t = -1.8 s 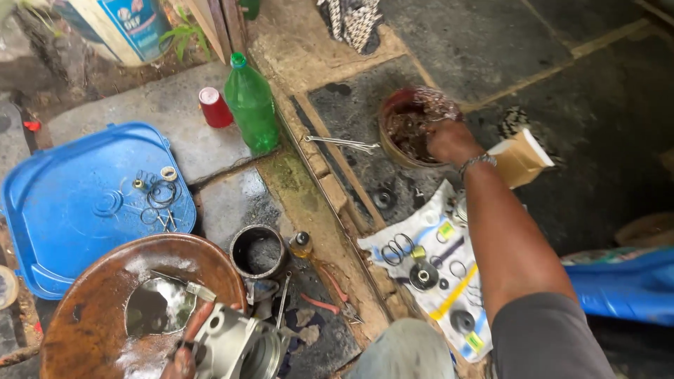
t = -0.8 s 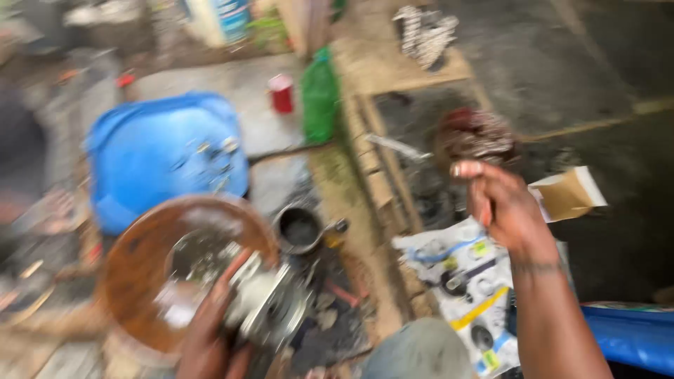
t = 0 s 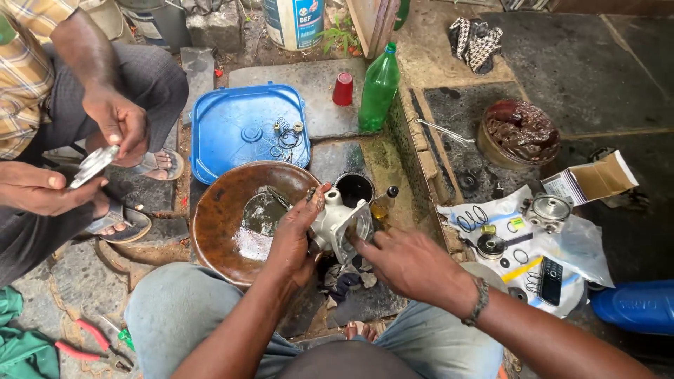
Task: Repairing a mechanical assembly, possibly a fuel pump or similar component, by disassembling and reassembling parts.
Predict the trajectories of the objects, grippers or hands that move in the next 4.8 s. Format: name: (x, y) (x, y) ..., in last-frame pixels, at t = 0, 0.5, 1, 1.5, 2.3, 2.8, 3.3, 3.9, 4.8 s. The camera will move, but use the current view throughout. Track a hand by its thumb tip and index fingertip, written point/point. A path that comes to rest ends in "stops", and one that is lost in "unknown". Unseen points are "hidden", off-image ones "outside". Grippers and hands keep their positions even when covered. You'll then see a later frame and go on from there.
silver metal pump housing: (341, 223) (339, 220) (336, 216) (333, 222) (341, 224) (345, 222) (334, 226) (348, 233) (357, 231)
metal piston with black cap: (490, 245) (490, 245) (490, 245) (490, 245) (490, 245) (490, 245) (490, 245) (480, 251) (505, 257)
left hand: (317, 200)/(330, 190) (314, 201)/(327, 183) (301, 197)/(326, 184) (299, 195)/(321, 187) (326, 207)/(329, 188) (329, 206)/(334, 190) (306, 199)/(320, 193) (317, 203)/(336, 199) (324, 199)/(349, 193)
right hand: (378, 255)/(363, 239) (358, 270)/(343, 242) (358, 246)/(341, 210) (357, 268)/(336, 232) (343, 280)/(335, 252) (335, 286)/(338, 254) (491, 232)/(498, 227) (484, 245)/(497, 247) (527, 263)/(477, 225)

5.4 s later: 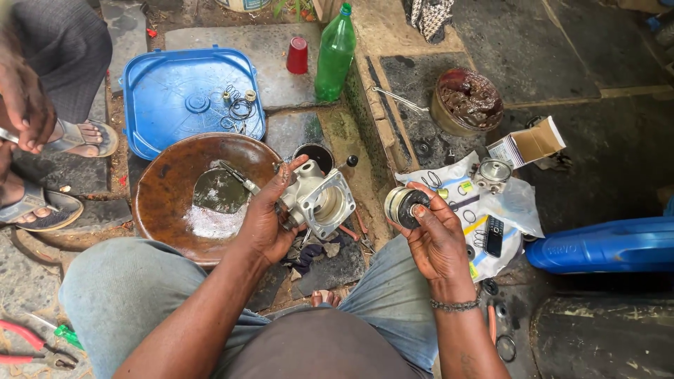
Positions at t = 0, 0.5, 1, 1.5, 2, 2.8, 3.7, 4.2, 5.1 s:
metal piston with black cap: (406, 207) (348, 221) (339, 223) (477, 217) (481, 210) hidden (470, 216) stops
large black coil spring: (432, 182) (432, 182) (432, 182) (432, 182) (432, 182) (422, 170) (387, 180) (346, 192) (342, 198)
left hand: (281, 167)/(306, 158) (297, 175)/(316, 163) (300, 174)/(318, 161) (284, 159)/(305, 155) (287, 160)/(305, 161) (287, 164)/(306, 164) (284, 170)/(297, 157) (274, 170)/(297, 158) (278, 176)/(304, 167)
right hand: (418, 208)/(411, 186) (361, 233)/(366, 193) (356, 237)/(361, 201) (486, 222)/(475, 198) (468, 215)/(479, 202) (428, 178)/(429, 174) (395, 201)/(400, 199) (339, 224)/(346, 215) (336, 226)/(337, 184)

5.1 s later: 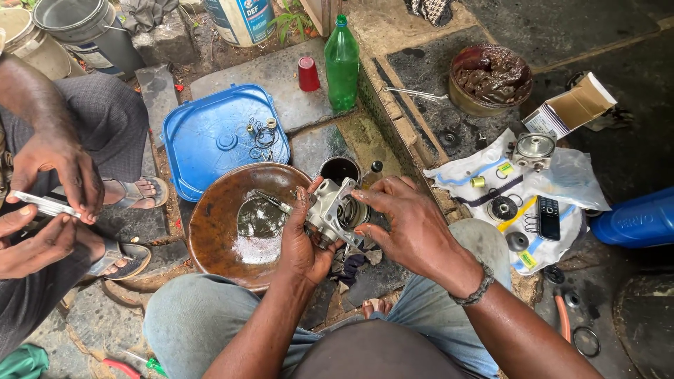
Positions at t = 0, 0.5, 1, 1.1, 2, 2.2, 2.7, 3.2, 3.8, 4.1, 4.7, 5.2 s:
silver metal pump housing: (338, 212) (339, 209) (339, 212) (340, 213) (353, 204) (345, 204) (356, 207) (370, 200) (377, 197) (376, 192) (364, 203) (331, 214)
metal piston with black cap: (502, 207) (502, 207) (490, 202) (489, 205) (399, 209) (377, 212) (368, 210) (378, 206) (429, 185) (448, 182) (463, 185) (517, 202)
large black coil spring: (353, 213) (357, 205) (352, 205) (353, 207) (359, 208) (347, 212) (355, 210) (362, 209) (367, 206) (366, 200) (363, 206) (345, 210)
left hand: (296, 192)/(321, 178) (298, 188)/(324, 178) (298, 189)/(323, 183) (299, 189)/(324, 183) (316, 183)/(336, 172) (311, 183)/(331, 170) (326, 185)/(341, 176) (341, 206)/(339, 190) (339, 202)/(330, 173) (357, 203)/(318, 169) (329, 185)/(346, 174) (297, 192)/(315, 182)
right hand: (358, 235)/(354, 193) (367, 224)/(371, 185) (486, 221)/(495, 187) (483, 221)/(490, 188) (411, 230)/(401, 183) (391, 236)/(374, 191) (380, 237)/(363, 185) (392, 229)/(381, 182) (444, 198)/(430, 159) (467, 196)/(446, 160) (491, 200)/(463, 164) (507, 207)/(520, 190)

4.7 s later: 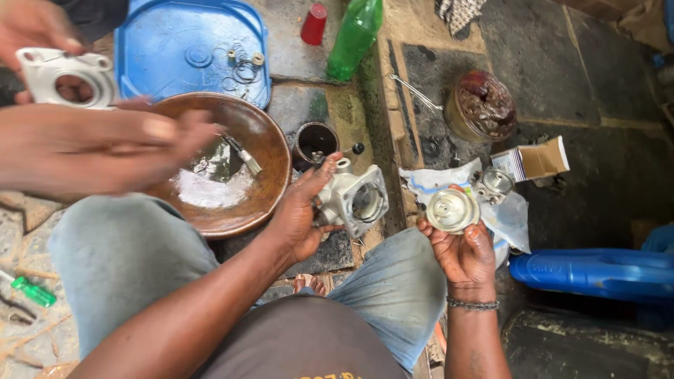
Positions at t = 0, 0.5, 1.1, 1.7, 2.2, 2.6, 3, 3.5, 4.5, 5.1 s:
silver metal pump housing: (353, 198) (316, 199) (325, 199) (337, 212) (336, 211) (327, 209) (329, 209) (331, 201) (315, 203) (331, 200)
metal piston with black cap: (452, 210) (470, 236) (445, 238) (458, 232) (458, 232) (458, 232) (458, 232) (458, 232) (458, 232) (451, 231)
large black coil spring: (366, 202) (327, 204) (338, 204) (355, 222) (356, 219) (347, 217) (353, 215) (337, 203) (320, 204) (336, 202)
left hand: (325, 169)/(340, 162) (291, 165)/(306, 160) (296, 169)/(309, 158) (321, 185)/(328, 169) (318, 185)/(327, 171) (309, 189)/(322, 171) (310, 183)/(321, 171) (301, 168)/(323, 166) (286, 166)/(309, 171) (297, 164)/(319, 164)
right hand: (474, 231)/(452, 190) (460, 238)/(472, 226) (436, 237)/(461, 219) (370, 235)/(364, 225) (372, 241)/(358, 232) (353, 245)/(351, 229) (359, 234)/(370, 223) (433, 221)/(435, 214) (458, 210)/(455, 207) (432, 243)/(443, 237)

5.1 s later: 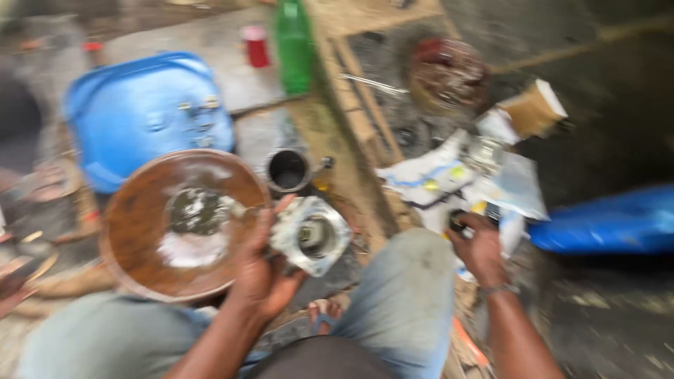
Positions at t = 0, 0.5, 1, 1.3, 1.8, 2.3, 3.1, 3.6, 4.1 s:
silver metal pump housing: (311, 234) (318, 242) (318, 234) (316, 231) (315, 231) (316, 234) (301, 254) (299, 245) (301, 242)
metal piston with black cap: (459, 221) (449, 216) (306, 260) (274, 270) (271, 270) (270, 273) (301, 254) (298, 247) (294, 248)
large black coil spring: (316, 235) (330, 242) (336, 232) hidden hidden hidden hidden hidden hidden
left hand: (262, 211)/(292, 198) (271, 221)/(299, 203) (278, 213)/(298, 195) (273, 211)/(296, 198) (276, 209)/(301, 205) (273, 215)/(301, 202) (275, 223)/(294, 233) (306, 257)/(271, 229) (303, 256)/(271, 225)
right hand: (448, 231)/(458, 222) (458, 230)/(468, 217) (368, 257)/(370, 230) (344, 258)/(344, 231) (333, 259)/(334, 228) (326, 262)/(343, 191) (324, 240)/(309, 240) (316, 243)/(305, 239) (313, 248)/(308, 240)

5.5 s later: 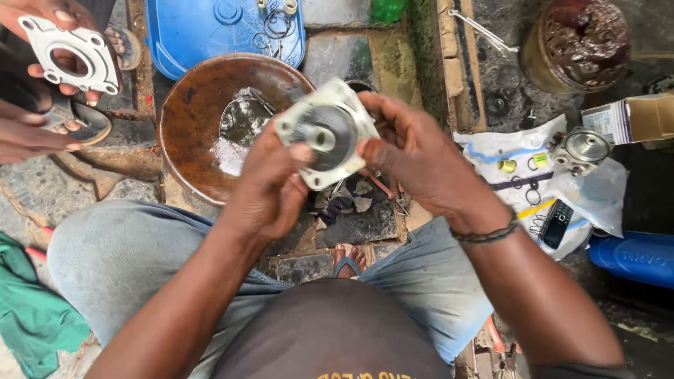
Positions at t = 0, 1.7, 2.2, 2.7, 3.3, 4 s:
silver metal pump housing: (326, 134) hidden outside (169, 95) (210, 94) (200, 109)
metal piston with black cap: (323, 137) hidden outside (111, 124) (161, 109) (149, 128)
brown shallow bowl: (240, 131) (234, 7) outside hidden hidden hidden
dark metal cylindrical cup: (358, 86) (358, 86) (335, 85) (294, 106) (268, 58) (268, 58)
crumpled white scrap: hidden (295, 90) (295, 90) (296, 118) (298, 150) (282, 142)
right hand: (361, 147)/(352, 104) (294, 126)/(291, 127) (320, 115)/(332, 108) (304, 163)/(301, 164) (309, 205)/(304, 186) (386, 193)/(387, 194)

